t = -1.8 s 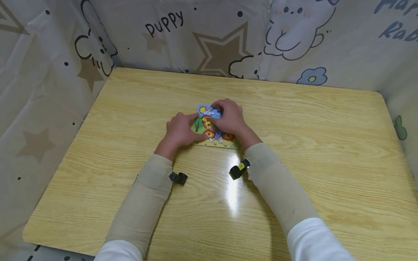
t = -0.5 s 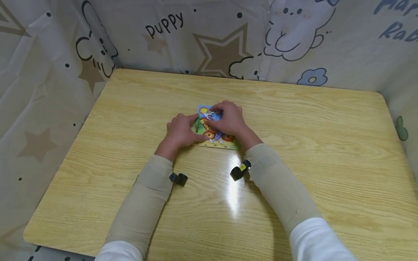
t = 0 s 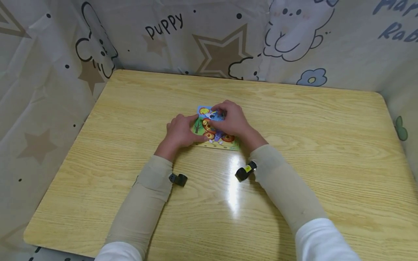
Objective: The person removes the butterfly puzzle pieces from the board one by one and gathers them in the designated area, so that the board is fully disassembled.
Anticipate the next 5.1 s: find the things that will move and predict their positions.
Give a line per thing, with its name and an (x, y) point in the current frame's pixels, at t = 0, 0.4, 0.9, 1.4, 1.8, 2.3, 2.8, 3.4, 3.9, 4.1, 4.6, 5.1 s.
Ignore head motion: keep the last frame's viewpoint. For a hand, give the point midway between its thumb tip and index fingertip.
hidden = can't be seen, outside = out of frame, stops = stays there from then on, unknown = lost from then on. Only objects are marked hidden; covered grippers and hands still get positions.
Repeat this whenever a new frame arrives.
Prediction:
sun puzzle piece: (209, 115) (215, 114) (227, 114) (239, 114) (249, 114) (255, 113) stops
right hand: (210, 117) (215, 117) (228, 116) (240, 116) (248, 115) (256, 114) (256, 114) (258, 112) (249, 112) (243, 113) (229, 115) (216, 115)

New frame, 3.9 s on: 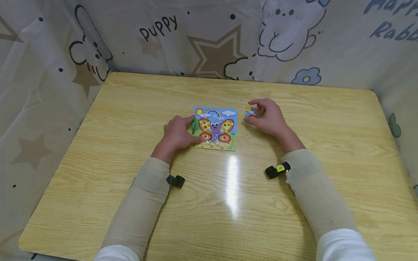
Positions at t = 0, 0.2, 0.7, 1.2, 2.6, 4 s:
right hand: (245, 112) (239, 113) (225, 115) (212, 116) (214, 118) (218, 116)

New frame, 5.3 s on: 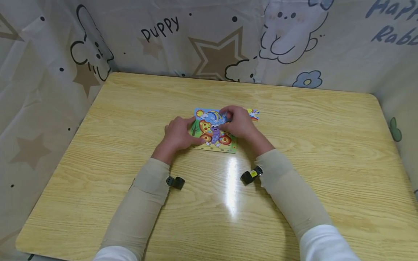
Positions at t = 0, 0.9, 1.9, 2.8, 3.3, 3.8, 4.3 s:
rainbow puzzle piece: (214, 117) (211, 117) (212, 118) (213, 119) (221, 119) (243, 118) (257, 115)
right hand: (218, 120) (213, 120) (214, 122) (217, 125) (226, 122) (246, 121) (259, 118)

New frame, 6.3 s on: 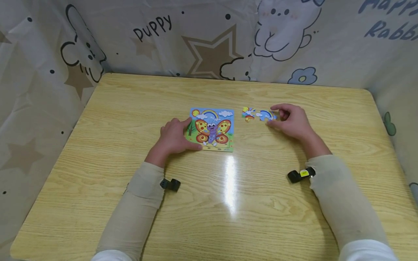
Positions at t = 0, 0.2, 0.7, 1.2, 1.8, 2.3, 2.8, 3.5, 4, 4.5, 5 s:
right hand: (267, 116) (261, 115) (242, 119) (228, 121) (225, 121) (225, 121) (226, 121) (225, 122) (223, 124) (221, 123) (220, 122)

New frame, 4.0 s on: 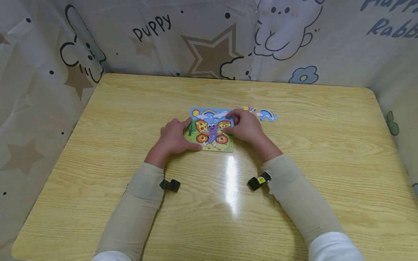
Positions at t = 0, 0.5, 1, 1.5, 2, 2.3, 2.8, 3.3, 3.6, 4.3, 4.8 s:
cloud puzzle piece: (223, 117) (221, 118) (221, 119) (220, 119) (221, 120) (224, 119) (233, 118) (252, 116) (262, 115) (278, 115) (284, 116)
right hand: (224, 124) (221, 123) (220, 122) (220, 122) (222, 123) (226, 123) (237, 120) (255, 118) (264, 117) (280, 116) (287, 117)

